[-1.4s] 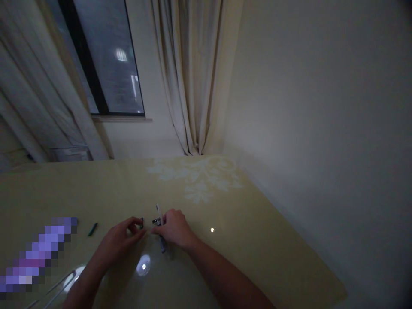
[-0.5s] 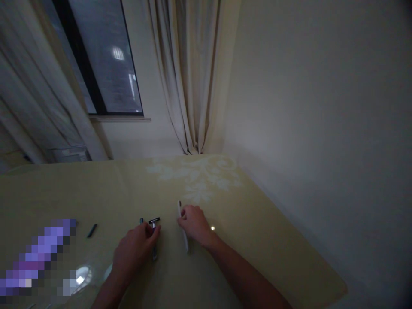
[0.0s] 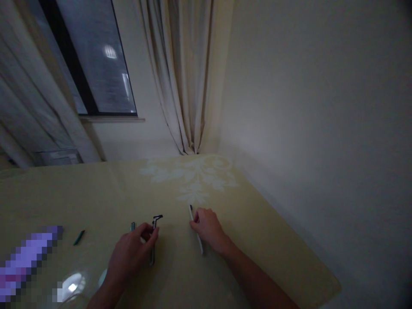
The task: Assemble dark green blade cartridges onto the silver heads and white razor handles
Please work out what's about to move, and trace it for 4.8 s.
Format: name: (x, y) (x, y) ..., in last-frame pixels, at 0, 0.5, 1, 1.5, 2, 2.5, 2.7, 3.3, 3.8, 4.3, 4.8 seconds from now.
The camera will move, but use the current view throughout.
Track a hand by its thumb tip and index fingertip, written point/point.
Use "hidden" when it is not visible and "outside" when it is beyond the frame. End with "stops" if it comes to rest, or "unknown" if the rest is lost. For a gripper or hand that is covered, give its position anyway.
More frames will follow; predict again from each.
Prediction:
silver and black razor handle: (153, 243) (170, 249) (190, 232) (193, 230) (190, 239) (183, 245) (181, 242) (180, 246) (178, 249) (179, 250) (182, 237)
dark green blade cartridge: (158, 217) (171, 223) (171, 220) (173, 228) (173, 226) (179, 224) (175, 228) (192, 237) (194, 241) (194, 241) (188, 222)
left hand: (157, 228)/(154, 237) (171, 236)/(172, 239) (181, 228)/(180, 222) (174, 237)/(170, 220) (176, 236)/(174, 222) (183, 239)/(183, 229) (180, 242)/(182, 240) (182, 243)/(185, 251) (188, 248)/(188, 260) (188, 247)/(187, 256) (185, 239)/(191, 233)
right hand: (194, 223)/(193, 223) (187, 223)/(188, 224) (187, 231)/(179, 233) (193, 235)/(186, 229) (190, 237)/(183, 254) (186, 237)/(178, 262) (184, 239)/(178, 247) (196, 236)/(191, 231) (194, 241)/(193, 240) (192, 241)/(190, 241) (188, 237)/(186, 233)

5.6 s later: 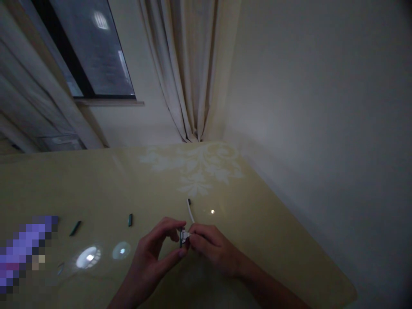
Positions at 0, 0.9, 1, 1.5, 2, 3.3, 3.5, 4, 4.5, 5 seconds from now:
silver and black razor handle: (198, 240) (198, 246) (198, 246) (199, 245) (218, 222) (226, 212) (221, 216) (220, 222) (207, 235) (199, 245)
dark green blade cartridge: (181, 239) (179, 244) (179, 244) (176, 245) (188, 240) (214, 203) stops
dark green blade cartridge: (130, 220) (130, 220) (130, 220) (130, 220) (130, 220) (130, 220) (131, 221) (143, 223) (177, 245) (180, 262)
left hand: (185, 247)/(185, 227) (181, 259)/(186, 231) (181, 261)/(186, 232) (178, 262)/(183, 230) (193, 249)/(192, 227) (132, 225)/(130, 211) (132, 224)/(132, 216) (150, 225)/(142, 222) (179, 252)/(174, 238) (181, 267)/(183, 250)
right hand: (188, 237)/(190, 252) (191, 240)/(193, 261) (191, 240)/(193, 262) (193, 239)/(194, 259) (216, 208)/(208, 227) (226, 196)/(216, 210) (220, 201)/(211, 217) (219, 212)/(216, 229) (204, 223)/(197, 243) (184, 263)/(181, 257)

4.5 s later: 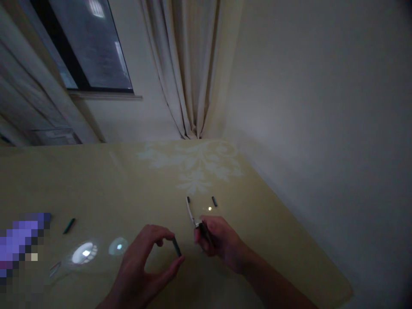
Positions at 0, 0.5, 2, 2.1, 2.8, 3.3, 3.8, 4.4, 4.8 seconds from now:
silver and black razor handle: (207, 234) (198, 244) (201, 255) (201, 258) (203, 262) stops
dark green blade cartridge: (176, 246) (179, 264) (173, 256) (175, 257) (179, 260) (183, 260) (185, 257) (184, 259) (183, 260)
left hand: (177, 251)/(173, 237) (179, 266)/(182, 249) (180, 267)/(179, 243) (181, 270)/(180, 244) (181, 280)/(183, 247) (184, 281)/(186, 249) (184, 280)/(188, 247) (182, 287)/(186, 249) (182, 288)/(185, 249)
right hand: (204, 222)/(196, 242) (182, 264)/(180, 257) (198, 257)/(196, 267) (197, 258)/(197, 272) (198, 261)/(200, 276) (196, 266)/(199, 278) (196, 263)/(197, 277) (196, 267)/(205, 280) (198, 265)/(200, 285)

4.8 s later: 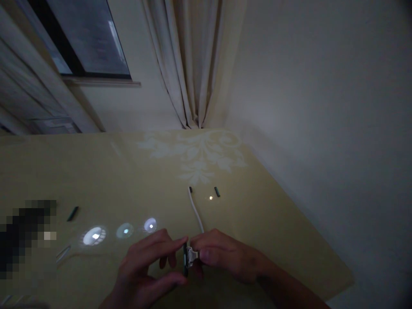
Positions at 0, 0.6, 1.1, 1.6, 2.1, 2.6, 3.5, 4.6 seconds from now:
left hand: (185, 278)/(188, 240) (186, 272)/(191, 240) (187, 270)/(192, 239) (186, 276)/(192, 240) (190, 271)/(194, 240) (189, 268)/(195, 239) (179, 274)/(182, 239) (184, 280)/(188, 242)
right hand: (201, 257)/(203, 275) (198, 252)/(206, 265) (198, 253)/(211, 264) (202, 256)/(210, 270) (199, 253)/(202, 268) (197, 256)/(208, 265) (207, 254)/(217, 264) unknown

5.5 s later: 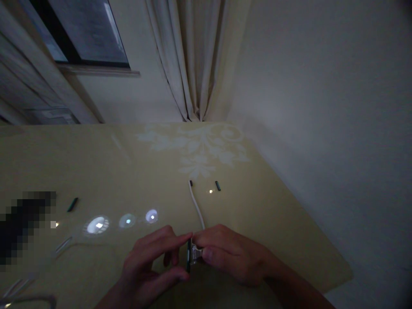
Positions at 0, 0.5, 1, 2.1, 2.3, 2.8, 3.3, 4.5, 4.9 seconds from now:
silver and black razor handle: (209, 254) (208, 256) (208, 256) (206, 252) (206, 253) (205, 253) (205, 251) (202, 246) (201, 245)
dark green blade cartridge: (189, 255) (190, 256) (191, 256) (188, 252) (188, 252) (187, 253) (188, 251) (182, 238) (182, 237)
left hand: (186, 275)/(191, 238) (189, 275)/(194, 239) (191, 274)/(197, 238) (186, 269)/(191, 235) (185, 268)/(190, 234) (189, 273)/(191, 235) (190, 268)/(191, 234) (181, 253)/(186, 224) (182, 249)/(185, 224)
right hand: (202, 257)/(208, 270) (202, 258)/(195, 274) (200, 260)/(206, 270) (199, 253)/(195, 270) (198, 253)/(196, 270) (197, 255)/(193, 272) (195, 249)/(187, 269) (197, 243)/(187, 269) (195, 245)/(188, 267)

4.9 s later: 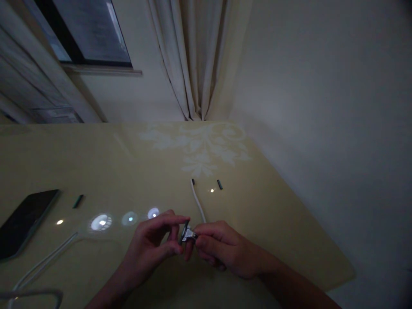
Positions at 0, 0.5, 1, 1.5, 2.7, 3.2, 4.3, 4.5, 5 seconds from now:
silver and black razor handle: (203, 241) (202, 232) (200, 228) (216, 204) (239, 191) stops
white toothbrush with dark bristles: (200, 207) (200, 207) (200, 207) (200, 207) (193, 204) (194, 196) (250, 173) (248, 173) (216, 198)
dark green blade cartridge: (220, 185) (220, 185) (220, 185) (220, 185) (220, 185) (220, 185) (217, 185) (217, 187) (206, 214)
dark green blade cartridge: (184, 233) (199, 221) (187, 220) (205, 188) (231, 177) stops
left hand: (184, 244)/(187, 220) (187, 250)/(197, 216) (188, 223)/(191, 216) (185, 210)/(184, 195) (192, 209)/(187, 221) (195, 203)/(192, 215) (220, 188)/(214, 184) (219, 190)/(214, 185) (205, 218)/(202, 205)
right hand: (197, 240)/(190, 262) (190, 236)/(185, 229) (193, 227)/(182, 222) (208, 200)/(205, 193) (231, 177)/(232, 178) (218, 185)/(217, 185) (254, 163)/(241, 172) (250, 164)/(238, 171) (204, 205)/(205, 210)

